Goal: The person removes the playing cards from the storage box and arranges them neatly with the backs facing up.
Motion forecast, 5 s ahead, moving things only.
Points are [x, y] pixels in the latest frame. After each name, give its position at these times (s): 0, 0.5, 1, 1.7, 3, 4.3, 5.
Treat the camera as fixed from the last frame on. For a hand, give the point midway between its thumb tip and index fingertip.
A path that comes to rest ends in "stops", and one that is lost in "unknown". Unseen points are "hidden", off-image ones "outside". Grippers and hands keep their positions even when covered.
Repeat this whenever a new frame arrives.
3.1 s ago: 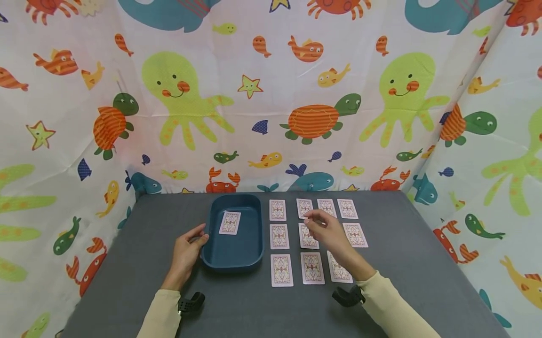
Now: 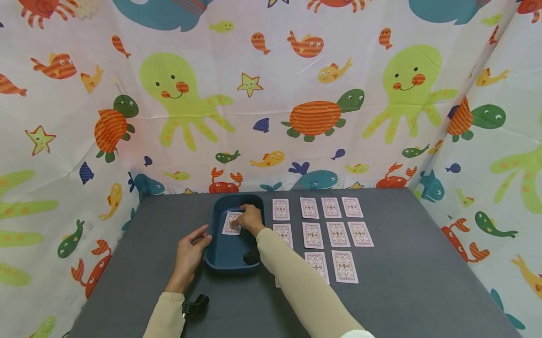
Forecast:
playing card with a pink patterned back: [232, 223] [232, 224] [230, 229] [227, 226] [247, 222] [314, 241] [360, 254]
right hand: [239, 215] [240, 220] [237, 222] [233, 215] [254, 209] [320, 227] [363, 237]

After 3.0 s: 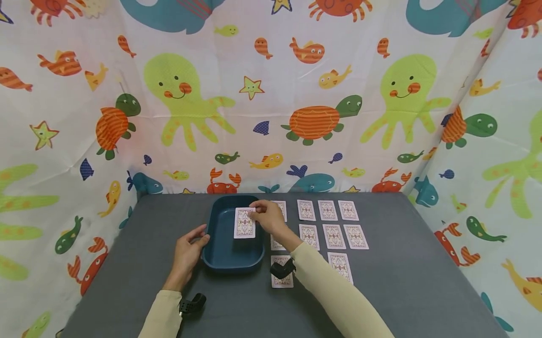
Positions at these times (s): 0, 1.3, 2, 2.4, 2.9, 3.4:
playing card with a pink patterned back: [245, 223] [311, 242] [356, 256] [367, 262] stops
right hand: [252, 210] [317, 229] [358, 239] [369, 245] [370, 248] [370, 252]

